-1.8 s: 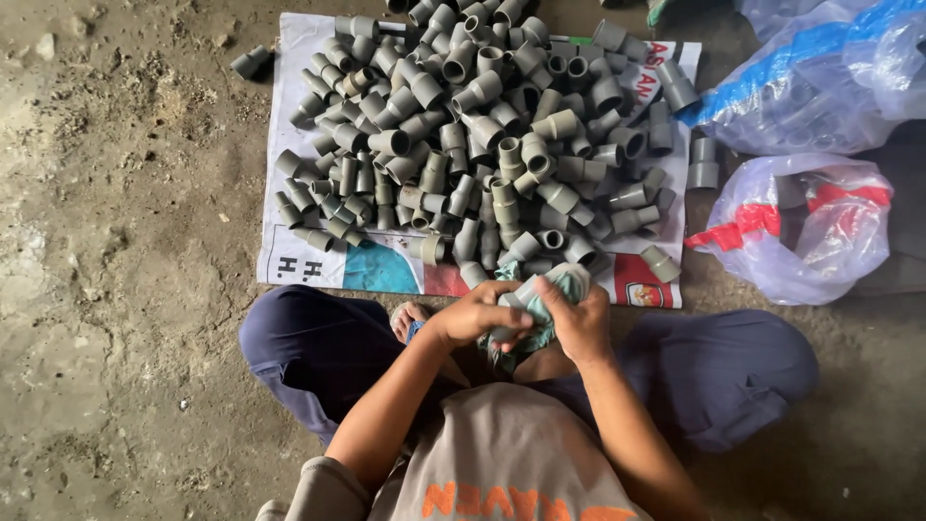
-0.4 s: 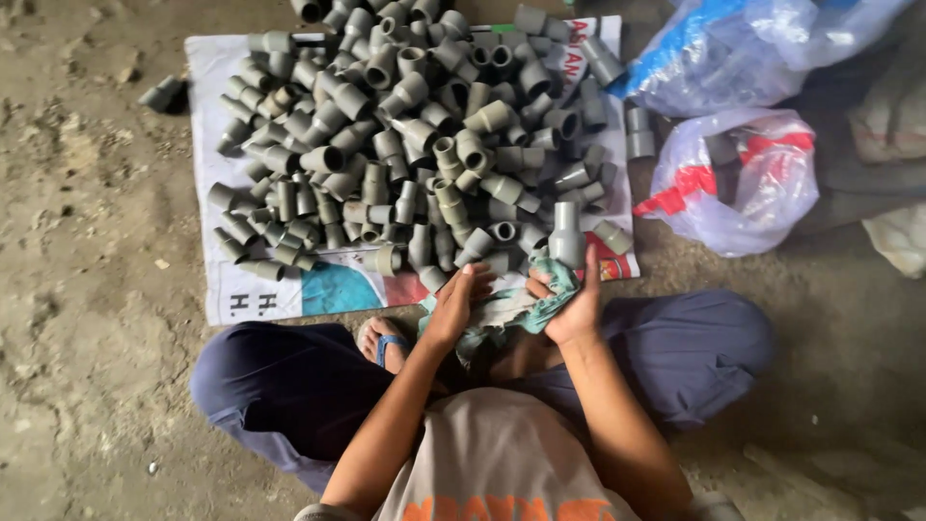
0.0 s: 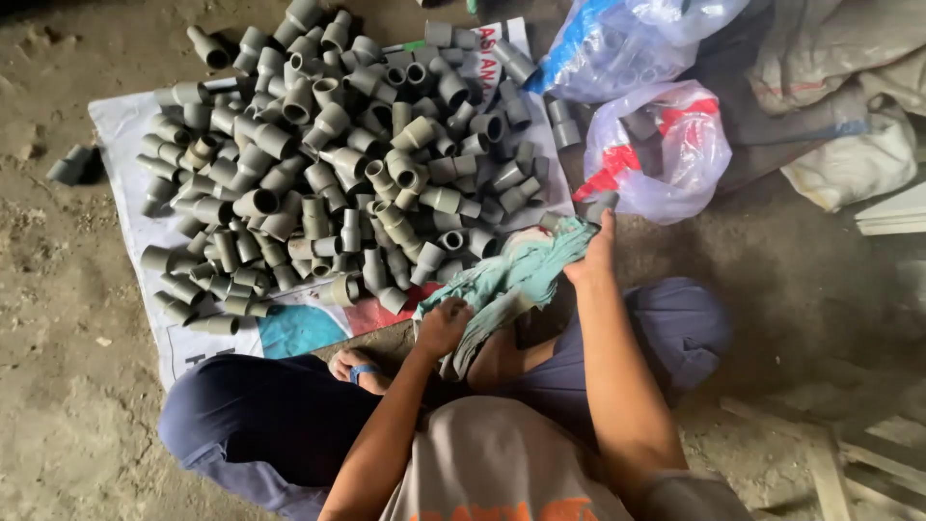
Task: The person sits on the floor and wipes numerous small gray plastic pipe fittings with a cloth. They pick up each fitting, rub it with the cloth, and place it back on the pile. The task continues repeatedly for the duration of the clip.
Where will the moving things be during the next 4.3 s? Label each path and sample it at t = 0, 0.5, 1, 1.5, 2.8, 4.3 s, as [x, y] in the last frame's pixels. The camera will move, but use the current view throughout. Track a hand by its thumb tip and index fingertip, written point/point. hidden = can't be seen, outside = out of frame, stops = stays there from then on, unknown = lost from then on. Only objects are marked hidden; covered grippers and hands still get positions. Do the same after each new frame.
teal and gray cloth rag: [509, 278] [529, 258] [548, 240] [515, 219] [428, 331] [432, 359]
gray plastic pipe reducer: [375, 269] [375, 269] [375, 269] [372, 263] [403, 300] [398, 308]
left hand: [470, 305]/[467, 300] [460, 316]/[455, 318] [409, 310]/[400, 310] [386, 275]/[366, 272] [405, 264]/[420, 259] [407, 285]/[423, 283]
right hand: [609, 197]/[572, 206] [573, 196]/[571, 204] [625, 170]/[599, 159] [565, 201]/[562, 193] [411, 359]/[457, 329] [428, 322]/[424, 332]

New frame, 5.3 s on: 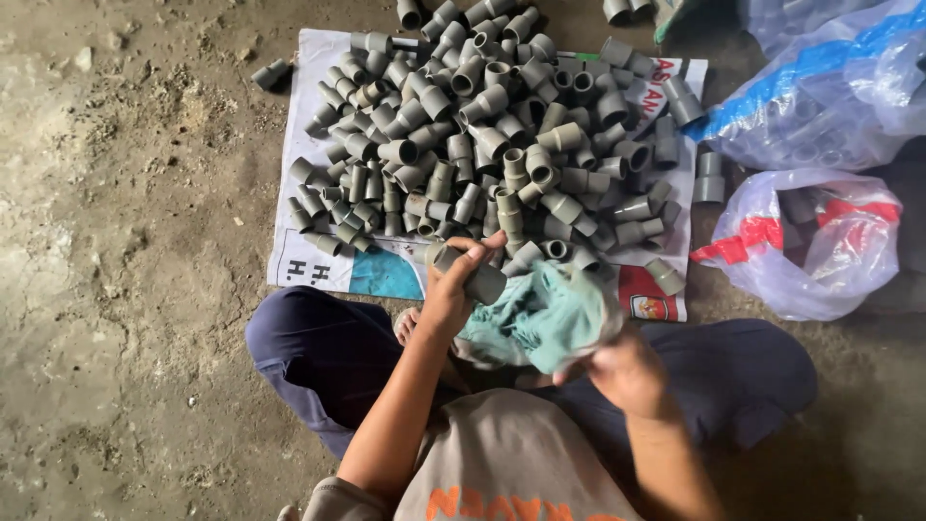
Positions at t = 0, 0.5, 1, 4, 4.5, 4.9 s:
teal and gray cloth rag: [543, 318] [518, 293] [582, 290] [537, 311] [512, 285] [511, 279]
gray plastic pipe reducer: [472, 274] [571, 255] [693, 248] hidden [539, 289] [537, 276]
left hand: [481, 249]/[483, 252] [545, 322]/[542, 230] [479, 309]/[479, 283] [560, 294]/[523, 298] [495, 248]/[496, 269] [494, 223]/[496, 244]
right hand: [598, 341]/[571, 307] [554, 265]/[569, 234] [736, 243]/[708, 228] [562, 271]/[539, 284] [574, 259]/[555, 281] [508, 296]/[512, 298]

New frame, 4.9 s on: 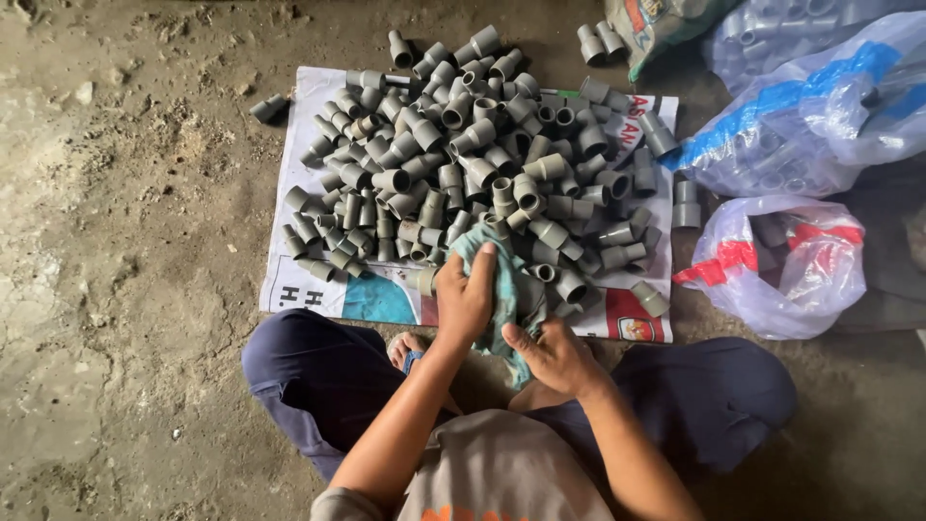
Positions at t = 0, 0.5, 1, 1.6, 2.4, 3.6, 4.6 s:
teal and gray cloth rag: [503, 297] [537, 264] [540, 221] [519, 189] [486, 215] [520, 222] [496, 202]
gray plastic pipe reducer: [528, 294] hidden hidden [542, 156] [516, 189] [541, 206] [535, 178]
left hand: [486, 244]/[488, 264] [481, 241]/[484, 221] [534, 180]/[528, 139] [490, 126]/[492, 153] [490, 146]/[496, 161] [484, 160]/[493, 174] [443, 135]/[465, 147]
right hand: [501, 313]/[505, 316] [546, 265]/[552, 263] [561, 148]/[527, 163] [497, 175]/[517, 152] [516, 214]/[545, 213] [524, 245]/[529, 246] [543, 180]/[527, 171]

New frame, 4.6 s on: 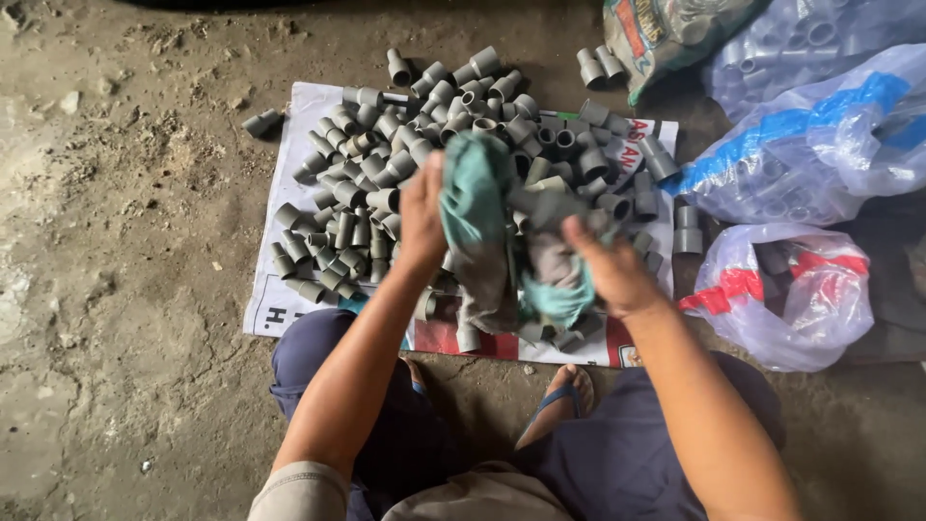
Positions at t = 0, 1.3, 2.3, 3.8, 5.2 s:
teal and gray cloth rag: [499, 232] [544, 238] [571, 227] [545, 256] [507, 273]
gray plastic pipe reducer: [541, 207] [590, 189] [591, 163] [563, 197] [512, 230]
left hand: [443, 160]/[466, 172] [479, 212]/[463, 178] [532, 234]/[523, 226] [514, 212]/[509, 222] [500, 216]/[490, 234]
right hand: [552, 212]/[533, 200] [610, 198]/[607, 175] [587, 181]/[595, 176] [591, 213]/[583, 191] [497, 259]/[533, 224]

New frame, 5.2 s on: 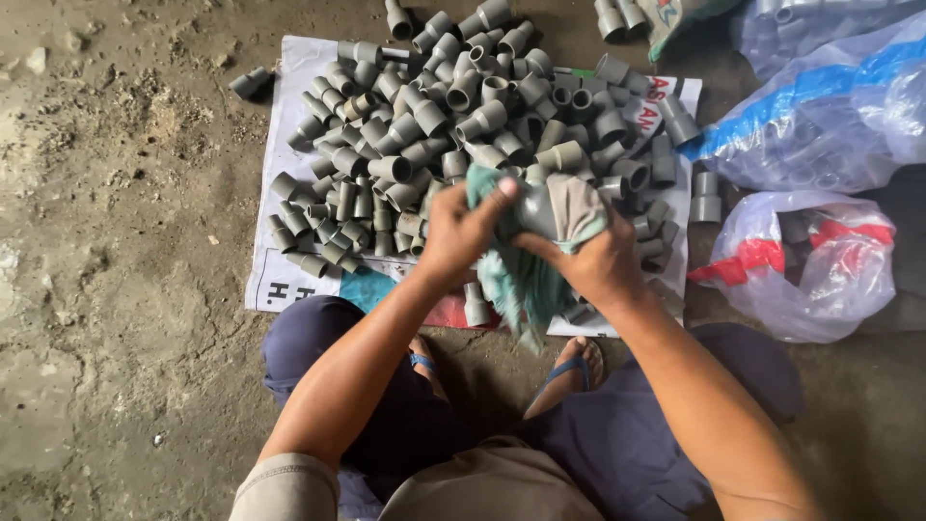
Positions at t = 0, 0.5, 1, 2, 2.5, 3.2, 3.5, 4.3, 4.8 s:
teal and gray cloth rag: [528, 253] [566, 275] [542, 224] [563, 248] [530, 222] [578, 245] [562, 239] [655, 305] [691, 266]
gray plastic pipe reducer: [534, 207] [563, 226] [556, 198] [590, 179] [562, 201] [600, 222] [664, 224] [819, 235] hidden
left hand: [521, 192]/[510, 211] [547, 278]/[519, 267] [519, 195]/[517, 203] [544, 224]/[542, 224] [516, 182]/[517, 195] [554, 221]/[552, 210] [522, 176]/[529, 180] [581, 318]/[589, 304] [511, 289]/[501, 278]
right hand: [517, 238]/[557, 200] [560, 184]/[550, 207] [558, 226]/[589, 191] [566, 204]/[570, 206] [547, 230]/[588, 236] [618, 247]/[638, 221] [673, 225]/[657, 230] [790, 274]/[770, 282] [849, 227]/[827, 229]

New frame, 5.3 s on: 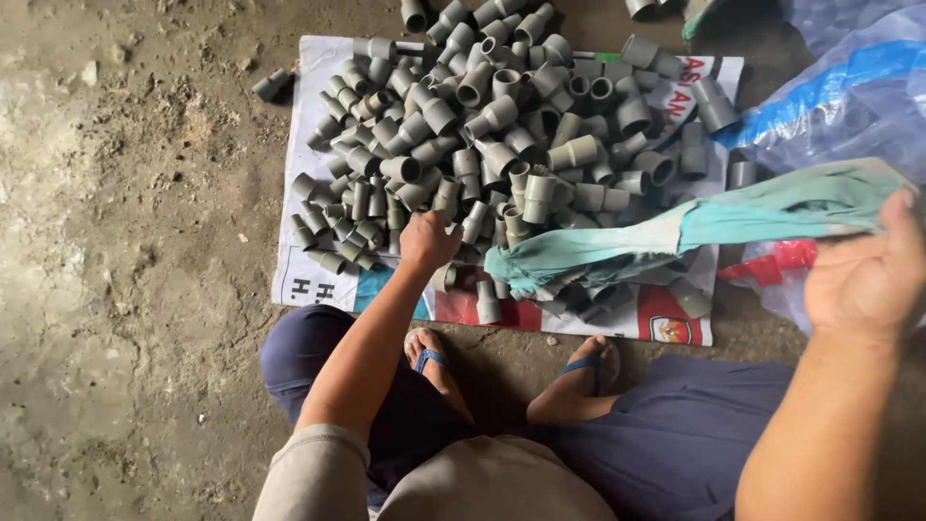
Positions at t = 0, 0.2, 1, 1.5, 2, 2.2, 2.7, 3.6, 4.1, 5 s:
teal and gray cloth rag: [709, 224] [723, 224] [722, 209] [730, 201] [734, 214] [738, 220] [728, 218] [725, 192] [665, 225] [639, 282]
gray plastic pipe reducer: [408, 135] [408, 135] [416, 130] [389, 138] [364, 128] [376, 149] [382, 150] [394, 127] [514, 159] [700, 241]
left hand: [459, 229]/[447, 234] [454, 206]/[453, 210] [436, 117]/[424, 134] [401, 162]/[398, 145] [365, 151]/[368, 156] [374, 168]/[373, 173] [380, 168]/[386, 178] [411, 130]/[397, 137] [502, 191]/[495, 156] [543, 291]/[538, 284]
right hand: [900, 195]/[874, 167] [877, 188]/[859, 161] [783, 187]/[776, 158] [841, 204]/[783, 157] [845, 224]/[796, 160] [856, 229]/[802, 165] [835, 217]/[797, 163] [839, 198]/[771, 149] [658, 257]/[692, 210] [689, 250]/[696, 249]

